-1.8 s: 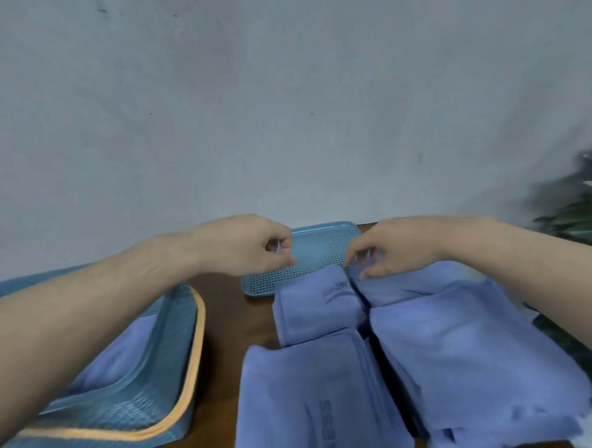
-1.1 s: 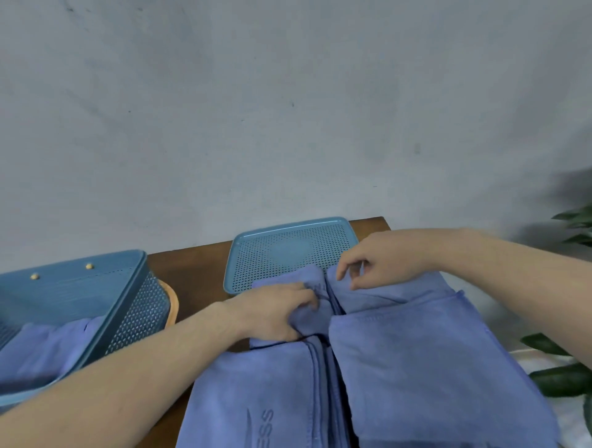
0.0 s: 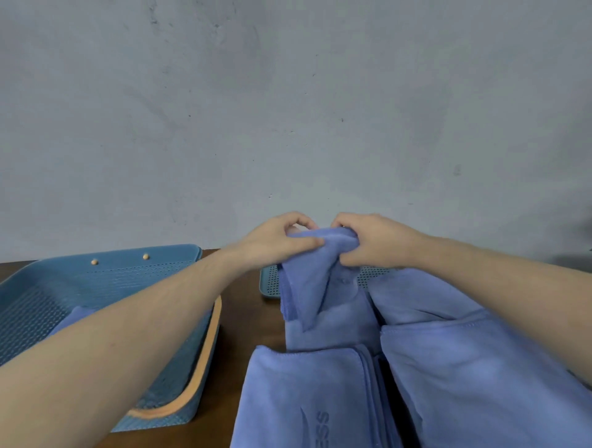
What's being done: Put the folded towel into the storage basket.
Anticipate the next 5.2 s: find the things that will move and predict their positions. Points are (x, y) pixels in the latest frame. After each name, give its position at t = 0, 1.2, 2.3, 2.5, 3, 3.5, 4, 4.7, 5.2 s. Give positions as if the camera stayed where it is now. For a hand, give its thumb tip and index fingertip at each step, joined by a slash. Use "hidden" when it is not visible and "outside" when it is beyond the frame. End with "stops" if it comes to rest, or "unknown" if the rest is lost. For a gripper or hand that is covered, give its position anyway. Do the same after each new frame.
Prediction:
folded blue towel with YOGA print: (317, 272) (65, 318) (76, 333) stops
folded blue towel with YOGA FITNESS print: (307, 402) (307, 402) (307, 402) (307, 402) (319, 425) (316, 416) (302, 339) (168, 244) (53, 277)
left hand: (324, 242)/(318, 231) (43, 304)/(50, 252) (111, 293)/(99, 292) (175, 280)/(147, 282) outside/(291, 412) (256, 420)/(272, 396) (290, 301)/(276, 254) (129, 203)/(152, 211) (26, 258)/(20, 205)
right hand: (345, 258)/(336, 240) (88, 310)/(111, 302) (149, 276)/(150, 275) (205, 270)/(203, 269) (315, 382)/(306, 379) (277, 427)/(286, 389) (303, 313)/(313, 306) (185, 217)/(179, 217) (102, 252)/(99, 252)

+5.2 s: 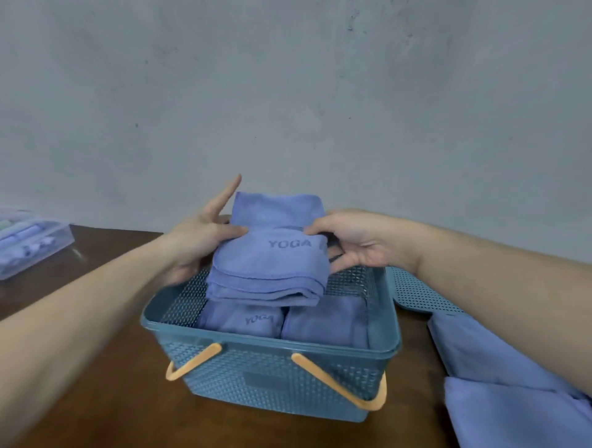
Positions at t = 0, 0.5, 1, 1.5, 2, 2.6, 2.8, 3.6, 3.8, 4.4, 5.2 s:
folded blue towel with YOGA FITNESS print: (271, 251) (238, 296) (239, 303) (235, 311) (249, 306) stops
folded blue towel: outside outside outside outside outside outside outside (533, 284) (460, 235) (304, 284) (326, 315)
left hand: (248, 230)/(249, 181) (237, 308)/(238, 274) (208, 326)/(245, 285) (259, 308)/(264, 293) (469, 271)/(456, 264) outside outside (572, 237)/(515, 218) (465, 229)/(417, 177) (300, 259)/(306, 247) (310, 331)/(322, 281)
right hand: (306, 236)/(300, 235) (268, 294)/(276, 289) (252, 312)/(264, 280) (276, 315)/(274, 292) (489, 280)/(471, 264) outside outside outside/(581, 235) (522, 201)/(494, 192) (338, 262)/(324, 226) (343, 294)/(333, 278)

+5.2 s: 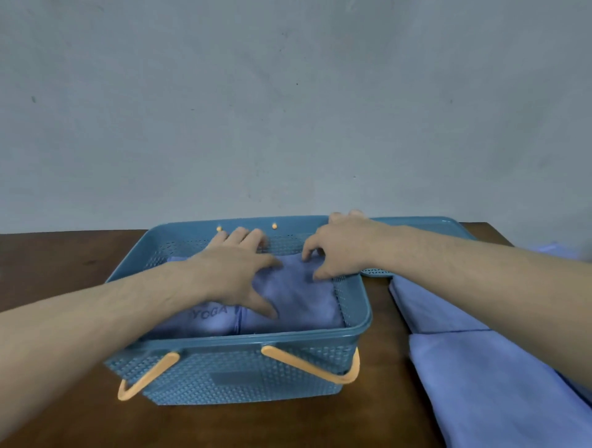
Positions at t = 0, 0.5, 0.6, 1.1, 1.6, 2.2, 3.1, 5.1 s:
folded blue towel with YOGA FITNESS print: (576, 361) (576, 361) (576, 361) (576, 361) (555, 349) (515, 275) (326, 219) (291, 312)
left hand: (280, 315)/(286, 261) (334, 251)/(326, 252) (372, 236)/(362, 241) outside outside outside/(550, 231) (336, 193)/(337, 184) (268, 335)/(281, 278)
right hand: (310, 271)/(297, 256) (367, 250)/(353, 248) (402, 259)/(388, 256) outside outside outside (369, 194)/(360, 190) (302, 323)/(288, 288)

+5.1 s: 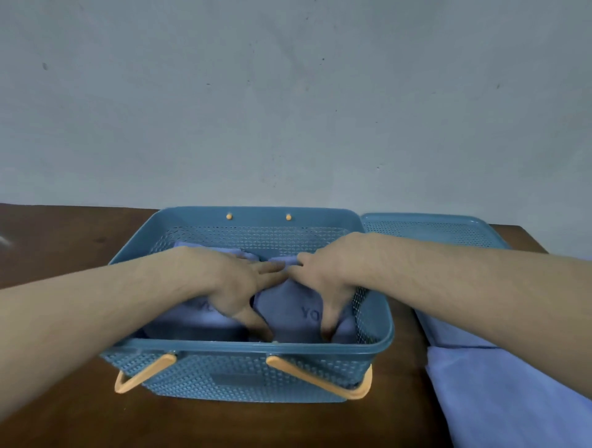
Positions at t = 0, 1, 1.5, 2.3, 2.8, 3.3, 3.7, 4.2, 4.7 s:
folded blue towel with YOGA FITNESS print: (301, 309) (313, 297) stops
folded blue towel: outside outside (586, 389) (542, 284) (439, 211) (245, 225) (196, 279) (214, 283) (216, 294)
left hand: (274, 335)/(291, 272) outside outside outside (515, 259)/(524, 225) (221, 234)/(246, 198) (143, 286)/(196, 255) (190, 320)/(213, 258) (198, 328)/(216, 263)
right hand: (312, 325)/(298, 284) outside outside outside (549, 217)/(572, 220) (288, 207)/(270, 190) (226, 280)/(210, 258) (225, 307)/(229, 262) (232, 323)/(229, 264)

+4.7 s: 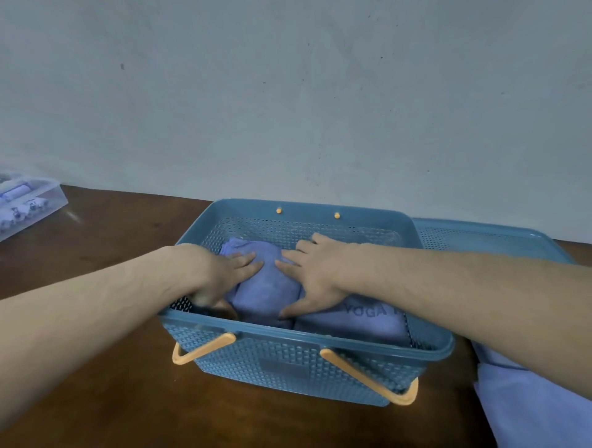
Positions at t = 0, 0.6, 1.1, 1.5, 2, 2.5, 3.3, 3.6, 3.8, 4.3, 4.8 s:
folded blue towel: (259, 285) (252, 272) stops
folded blue towel: outside outside outside outside outside outside (392, 215) (332, 236) (306, 235) (350, 273) (353, 285)
left hand: (244, 315)/(262, 255) (428, 235)/(407, 242) outside outside outside outside (401, 182)/(392, 174) (326, 231)/(325, 179) (297, 228)/(305, 202) (336, 289)/(330, 237) (320, 321)/(343, 261)
right hand: (277, 314)/(275, 257) (441, 251)/(414, 225) outside outside outside outside (494, 202)/(492, 145) (390, 213)/(372, 199) (353, 224)/(344, 193) (377, 271)/(363, 228) (388, 332)/(379, 279)

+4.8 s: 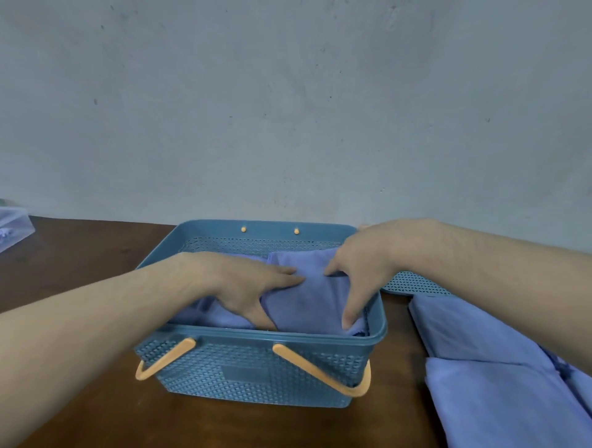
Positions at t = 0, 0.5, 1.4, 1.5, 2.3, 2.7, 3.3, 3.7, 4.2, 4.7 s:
folded blue towel: (544, 338) (544, 338) (544, 338) (544, 338) (525, 320) (525, 289) (417, 229) (267, 227) (219, 277) (224, 287)
left hand: (281, 328)/(303, 272) (279, 334)/(307, 283) (579, 329)/(563, 325) outside/(580, 333) outside/(586, 363) outside/(566, 293) (457, 224)/(446, 222) (266, 220)/(253, 208) (183, 261)/(214, 248) (192, 317)/(213, 265)
right hand: (338, 330)/(334, 286) (327, 333)/(334, 309) outside outside outside outside (517, 211)/(505, 212) (321, 214)/(318, 191) (244, 266)/(237, 235) (221, 309)/(233, 280)

